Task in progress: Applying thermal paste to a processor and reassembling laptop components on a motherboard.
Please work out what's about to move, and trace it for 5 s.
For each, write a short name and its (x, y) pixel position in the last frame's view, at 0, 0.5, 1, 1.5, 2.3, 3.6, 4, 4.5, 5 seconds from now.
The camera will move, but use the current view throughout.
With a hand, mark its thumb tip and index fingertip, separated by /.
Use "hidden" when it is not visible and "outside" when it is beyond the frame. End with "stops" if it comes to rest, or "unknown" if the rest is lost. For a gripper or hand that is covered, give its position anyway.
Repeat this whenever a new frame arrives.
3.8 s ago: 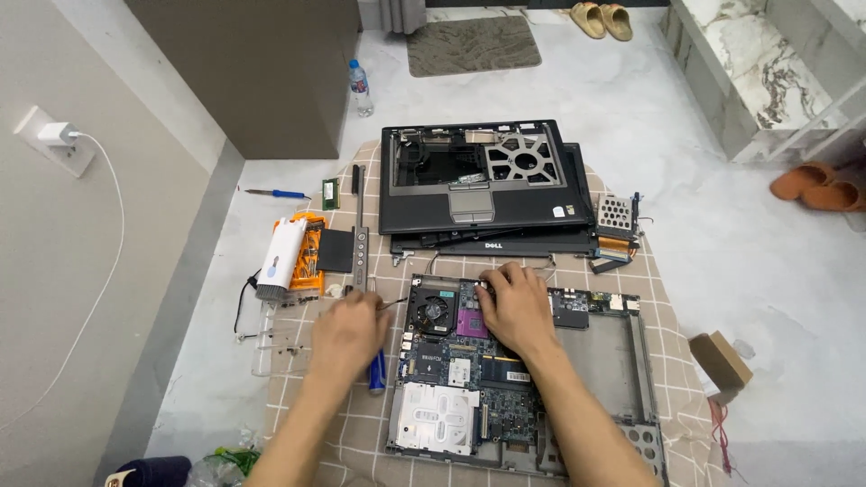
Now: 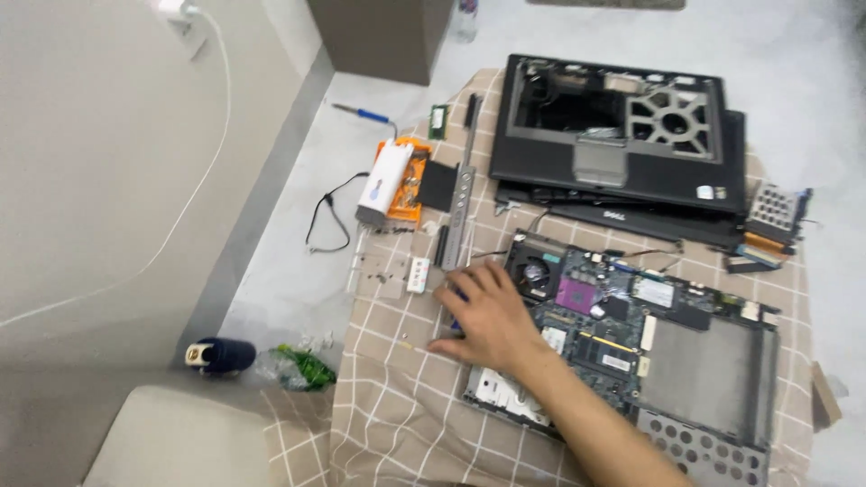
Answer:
laptop base chassis with motherboard: (620, 354) (620, 354) (609, 348) (610, 355) (628, 356) (667, 399) (622, 360) (607, 352) (624, 337)
small metal bracket: hidden hidden hidden hidden hidden hidden hidden (514, 211) (560, 269)
right hand: (433, 349)/(437, 293) (643, 278)/(667, 252) (651, 269)/(684, 268) (668, 265)/(688, 272) (693, 269)/(720, 265) (832, 418)/(843, 399) (776, 350)/(780, 351) (737, 329)/(771, 337) (673, 353)/(671, 303)

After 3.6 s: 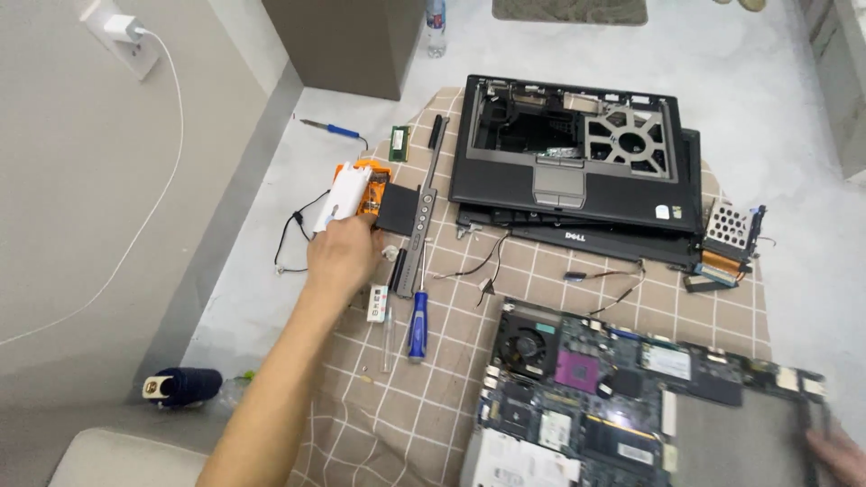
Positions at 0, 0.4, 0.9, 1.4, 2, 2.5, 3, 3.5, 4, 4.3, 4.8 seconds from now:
laptop base chassis with motherboard: (643, 419) (591, 389) (574, 386) (581, 381) stops
small metal bracket: hidden hidden (457, 257) (503, 323) (583, 438) (608, 427) (610, 371) (580, 409) (570, 406) stops
left hand: (371, 236)/(371, 227) (373, 230)/(365, 236) (448, 289)/(446, 259) (545, 386)/(542, 367) (546, 438)/(548, 433) (565, 428)/(548, 390) (562, 380)/(563, 361) (540, 416)/(545, 401) (531, 409)/(540, 398) (511, 406)/(535, 392) (522, 401)/(530, 398)
right hand: (801, 435)/(811, 414) (739, 379)/(744, 377) (699, 362)/(733, 368) (630, 402)/(626, 346) (582, 468)/(605, 446) (622, 463)/(636, 436) (661, 398)/(673, 372) (602, 426)/(593, 405) (600, 423)/(599, 409) stops

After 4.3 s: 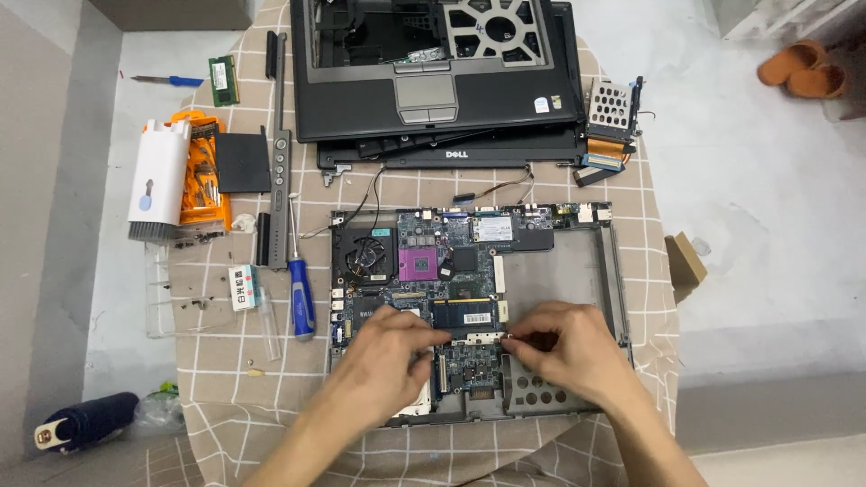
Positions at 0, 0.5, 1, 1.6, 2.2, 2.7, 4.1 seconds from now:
small metal bracket: (479, 338) (484, 337) (483, 357) (486, 344) (481, 342) (476, 344) (484, 348)
left hand: (420, 358)/(443, 336) (430, 349)/(438, 344) (451, 348)/(455, 332) (456, 351)/(459, 351) (449, 341)/(444, 340) (434, 332)/(438, 335) (453, 364)/(469, 350)
right hand: (517, 348)/(513, 339) (515, 347)/(514, 336) (506, 380)/(505, 373) (525, 363)/(519, 345) (518, 348)/(510, 339) (517, 347)/(510, 338) (517, 357)/(511, 344)

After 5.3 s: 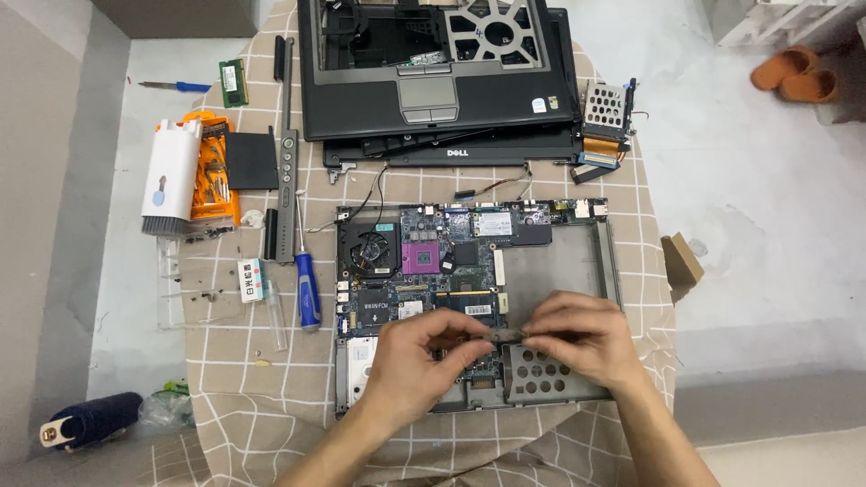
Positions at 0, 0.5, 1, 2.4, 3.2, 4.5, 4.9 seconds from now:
small metal bracket: (502, 337) (492, 339) (487, 332) (469, 336) (479, 340) (494, 314) (469, 312)
left hand: (481, 350)/(483, 335) (458, 351)/(477, 343) (456, 346)/(470, 338) (437, 337)/(443, 327) (449, 339)/(455, 335) (487, 347)/(484, 304) (453, 320)/(473, 290)
right hand: (528, 349)/(530, 336) (517, 351)/(512, 338) (521, 344)/(515, 335) (496, 344)/(507, 331) (508, 342)/(517, 338) (520, 337)/(522, 326) (554, 315)/(553, 294)

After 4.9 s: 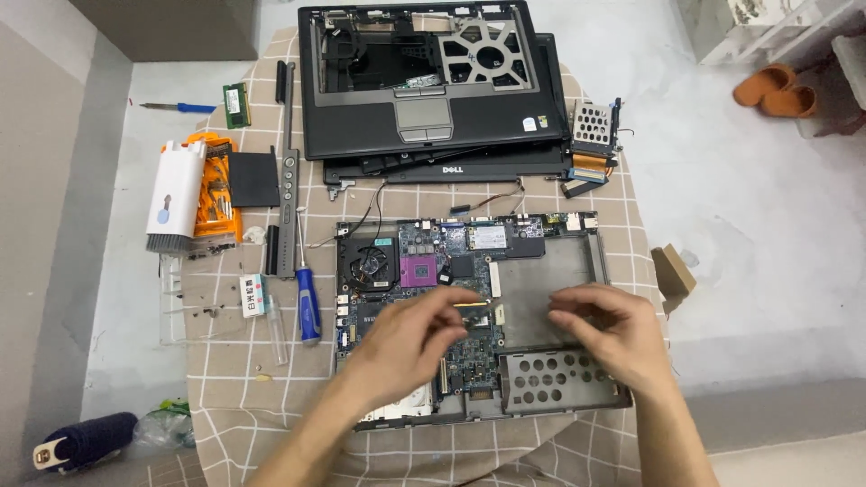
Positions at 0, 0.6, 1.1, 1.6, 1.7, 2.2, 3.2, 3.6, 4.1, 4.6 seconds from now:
small metal bracket: (470, 321) (469, 387) (482, 354) (484, 340) (487, 342) (477, 346) (469, 348) (462, 350) stops
left hand: (454, 328)/(473, 298) (438, 370)/(450, 373) (447, 352)/(455, 356) (469, 347)/(473, 336) (468, 351)/(473, 340) (458, 349)/(461, 340) (443, 353)/(448, 346) (404, 325)/(419, 317) (423, 346)/(437, 338) (428, 352)/(441, 346)
right hand: (552, 323)/(551, 302) (502, 407)/(493, 379) (516, 363)/(510, 340) (525, 353)/(515, 336) (525, 351)/(514, 336) (508, 350)/(513, 347) (498, 349)/(516, 351) (487, 354)/(516, 352) stops

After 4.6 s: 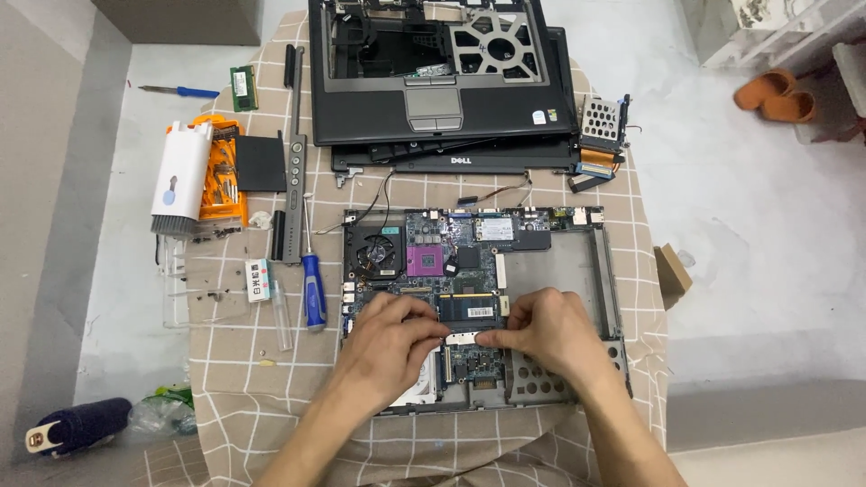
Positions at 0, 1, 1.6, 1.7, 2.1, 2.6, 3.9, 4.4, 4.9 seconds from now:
small metal bracket: (463, 338) (469, 333) (480, 331) (482, 331) (482, 332) (477, 340) (523, 416) (527, 422) (535, 422)
left hand: (431, 339)/(444, 333) (444, 338)/(443, 327) (450, 336)/(448, 328) (451, 334)/(450, 328) (445, 342)/(453, 331) (439, 345)/(449, 333) (488, 431)/(461, 405) (487, 442)/(460, 426) (489, 442)/(456, 420)
right hand: (484, 345)/(516, 342) (523, 348)/(528, 325) (526, 338)/(516, 324) (524, 341)/(515, 327) (520, 339)/(516, 333) (505, 379)/(499, 343) (582, 434)/(603, 430) (592, 434)/(601, 434) (593, 437)/(663, 387)

